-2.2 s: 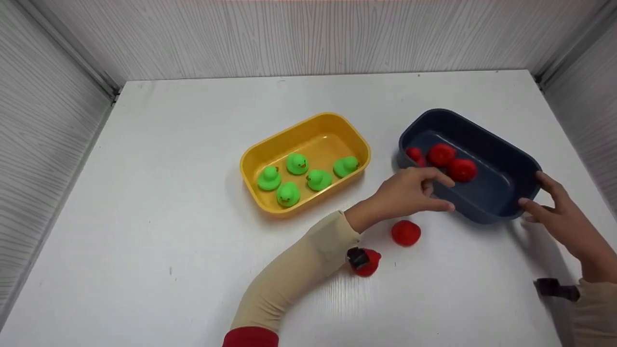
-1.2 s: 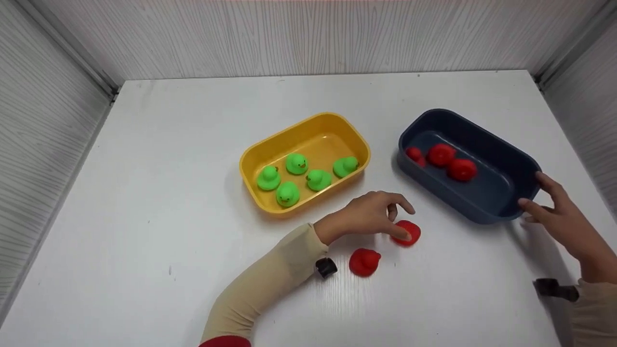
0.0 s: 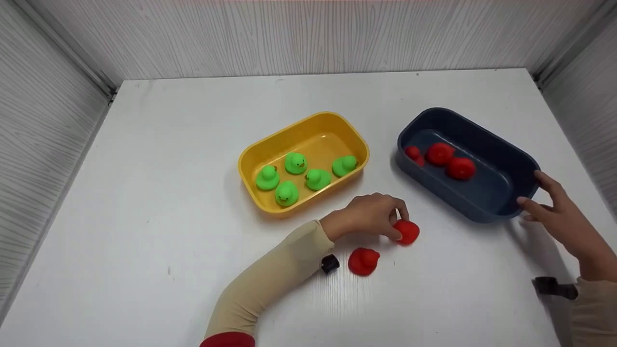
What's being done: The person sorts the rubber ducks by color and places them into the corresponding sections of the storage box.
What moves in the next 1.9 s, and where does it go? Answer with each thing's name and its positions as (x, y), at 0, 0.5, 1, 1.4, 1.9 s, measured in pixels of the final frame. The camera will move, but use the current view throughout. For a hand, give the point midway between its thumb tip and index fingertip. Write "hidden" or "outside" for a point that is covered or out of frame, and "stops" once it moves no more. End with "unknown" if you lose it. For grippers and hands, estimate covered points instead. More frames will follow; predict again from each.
red rubber duck: (406, 231) (416, 218) (437, 198) (451, 172) (456, 157)
left hand: (398, 225) (407, 212) (427, 193) (442, 167) (448, 151)

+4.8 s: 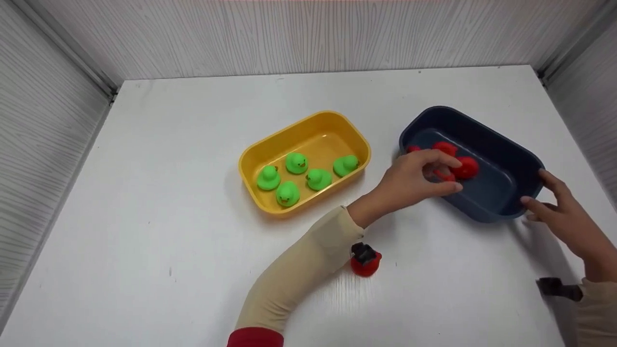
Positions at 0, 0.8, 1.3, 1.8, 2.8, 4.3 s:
red rubber duck: (365, 264) (365, 264) (365, 264) (365, 264) (367, 262) (422, 218)
left hand: (454, 175) (415, 216) (387, 240) (371, 248) (362, 255) (417, 211)

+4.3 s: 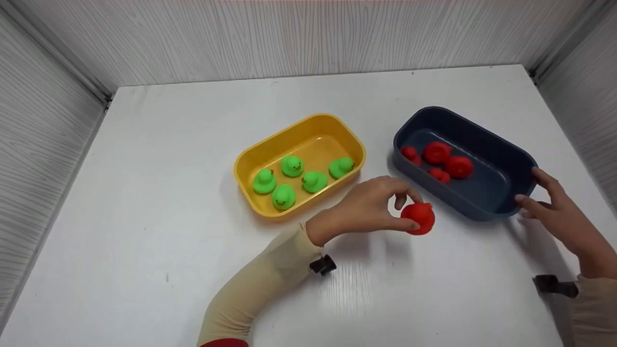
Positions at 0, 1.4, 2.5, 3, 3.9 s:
red rubber duck: (417, 218) (481, 181) (481, 191) (479, 195) (476, 195)
left hand: (413, 211) (477, 173) (479, 185) (480, 183) (453, 165)

